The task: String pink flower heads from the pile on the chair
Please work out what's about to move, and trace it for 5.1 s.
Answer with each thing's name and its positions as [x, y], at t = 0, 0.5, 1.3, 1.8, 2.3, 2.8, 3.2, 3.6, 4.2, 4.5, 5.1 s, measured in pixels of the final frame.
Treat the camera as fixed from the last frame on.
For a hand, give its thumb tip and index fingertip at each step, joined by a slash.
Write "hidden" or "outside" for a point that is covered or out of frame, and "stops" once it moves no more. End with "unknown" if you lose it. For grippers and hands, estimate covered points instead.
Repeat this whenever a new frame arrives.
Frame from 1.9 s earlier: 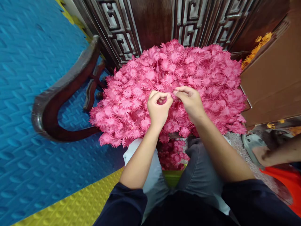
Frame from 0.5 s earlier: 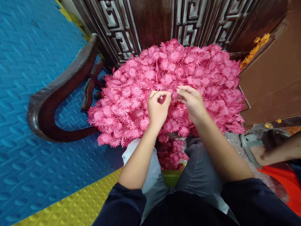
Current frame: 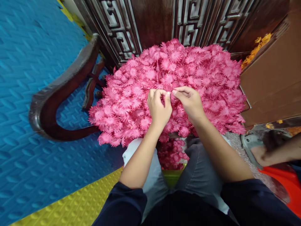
stack of pink fabric flowers: [170, 93] [174, 94] [167, 93] [174, 89] [181, 86] [170, 94] [167, 91] [168, 93] [170, 89] [168, 92] [167, 92]
pink fabric flower: hidden hidden hidden [164, 90] [130, 81] hidden hidden hidden hidden hidden hidden
pink fabric flower: hidden hidden hidden hidden hidden hidden hidden [160, 91] [145, 88] hidden hidden
left hand: [168, 93]/[167, 97] [174, 96]/[174, 95] [167, 94]/[168, 96] [157, 90]/[157, 95] [125, 86]/[121, 87] [173, 95]/[171, 95] [168, 92]/[169, 96] [154, 89]/[156, 95] [147, 86]/[144, 86] [172, 94]/[171, 94] [168, 94]/[167, 93]
right hand: [172, 92]/[173, 92] [179, 89]/[179, 89] [169, 94]/[173, 93] [178, 89]/[179, 90] [187, 84]/[189, 86] [175, 93]/[176, 93] [171, 95]/[174, 95] [173, 92]/[178, 93] [180, 89]/[182, 89] [175, 92]/[175, 93] [172, 93]/[173, 94]

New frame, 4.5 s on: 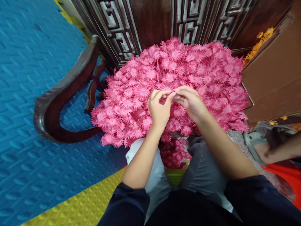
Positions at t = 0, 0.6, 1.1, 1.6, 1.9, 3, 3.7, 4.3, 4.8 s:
stack of pink fabric flowers: [169, 91] [169, 91] [169, 91] [169, 94] [168, 92] [168, 90] [168, 90] [171, 90] [179, 83]
pink fabric flower: hidden hidden hidden [164, 94] [144, 94] hidden hidden hidden hidden
pink fabric flower: hidden hidden hidden hidden hidden hidden hidden [165, 90] [132, 87]
left hand: [174, 93]/[173, 94] [170, 93]/[169, 92] [171, 94]/[172, 94] [159, 91]/[161, 95] [133, 91]/[138, 92] [171, 91]/[169, 96] [172, 91]/[170, 95] [162, 89]/[162, 95] [126, 89]/[128, 90]
right hand: [176, 91]/[177, 92] [173, 93]/[175, 94] [174, 94]/[175, 94] [175, 93]/[175, 93] [178, 89]/[180, 91] [173, 94]/[175, 94] [173, 94]/[176, 93] [175, 90]/[178, 92] [186, 83]/[188, 85]

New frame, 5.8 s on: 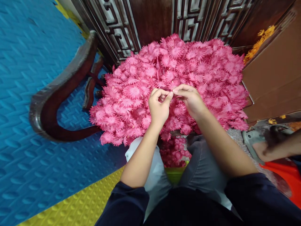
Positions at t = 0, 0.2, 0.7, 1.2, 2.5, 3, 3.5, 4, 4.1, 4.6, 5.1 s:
stack of pink fabric flowers: [168, 89] [169, 89] [172, 88] [177, 86] [169, 89] [173, 90] [170, 90] [169, 89] [169, 89] [171, 90] [173, 91]
left hand: [172, 92]/[171, 98] [168, 89]/[166, 96] [155, 87]/[157, 95] [151, 93]/[155, 98] [170, 91]/[171, 95] [172, 89]/[172, 92] [170, 89]/[170, 94] [168, 91]/[169, 95] stops
right hand: [174, 92]/[175, 92] [175, 90]/[177, 90] [177, 88]/[181, 89] [186, 84]/[188, 87] [174, 92]/[175, 92] [178, 87]/[179, 88] [171, 89]/[175, 90] [172, 91]/[174, 91] [172, 91]/[175, 91] [173, 89]/[177, 90] [177, 89]/[178, 89]

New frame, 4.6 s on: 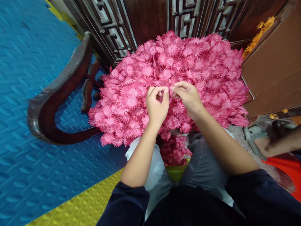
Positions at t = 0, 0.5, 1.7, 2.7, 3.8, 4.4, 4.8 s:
stack of pink fabric flowers: [168, 89] [170, 90] [165, 90] [167, 88] [168, 86] [167, 85] [175, 83]
pink fabric flower: hidden hidden hidden hidden hidden [161, 84] [135, 80]
left hand: [167, 89]/[168, 92] [166, 91]/[168, 94] [152, 85]/[147, 81] [170, 91]/[170, 94] [169, 89]/[170, 91] [159, 86]/[161, 92] [124, 84]/[132, 89]
right hand: [170, 87]/[174, 88] [174, 87]/[175, 87] [173, 89]/[173, 89] [173, 87]/[174, 89] [170, 86]/[173, 87] [171, 86]/[174, 89] [176, 85]/[178, 87]

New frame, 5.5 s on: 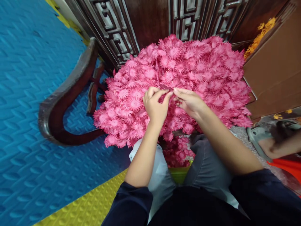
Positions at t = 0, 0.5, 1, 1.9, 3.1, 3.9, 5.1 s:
stack of pink fabric flowers: [167, 88] [168, 89] [173, 83] [166, 90] [168, 91] [168, 90] [174, 82]
left hand: [171, 92]/[169, 92] [171, 93]/[169, 94] [142, 87]/[144, 93] [168, 91]/[168, 94] [171, 92]/[166, 90] [169, 92]/[170, 94] [142, 87]/[139, 87]
right hand: [172, 90]/[172, 91] [173, 91]/[172, 93] [175, 86]/[177, 89] [169, 92]/[171, 93] [172, 92]/[172, 91] [171, 93]/[170, 94] [181, 86]/[182, 85]

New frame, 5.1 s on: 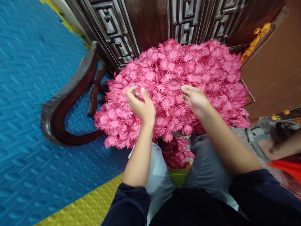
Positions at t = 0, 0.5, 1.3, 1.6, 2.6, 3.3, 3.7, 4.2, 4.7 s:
stack of pink fabric flowers: [174, 84] [166, 90] [170, 94] [180, 83] [169, 90] [171, 94] [170, 92] [173, 89] [169, 91]
left hand: [142, 89]/[139, 89] [169, 92]/[168, 95] [171, 96]/[172, 99] [150, 92]/[151, 96] [170, 93]/[170, 95] [167, 92]/[170, 94] [167, 92]/[169, 94] [170, 92]/[172, 93] [170, 94]/[169, 96]
right hand: [180, 87]/[181, 87] [169, 91]/[169, 91] [173, 96]/[174, 96] [188, 84]/[188, 85] [175, 93]/[174, 93] [172, 95]/[173, 94] [171, 92]/[172, 90] [175, 90]/[177, 91] [172, 96]/[174, 90]

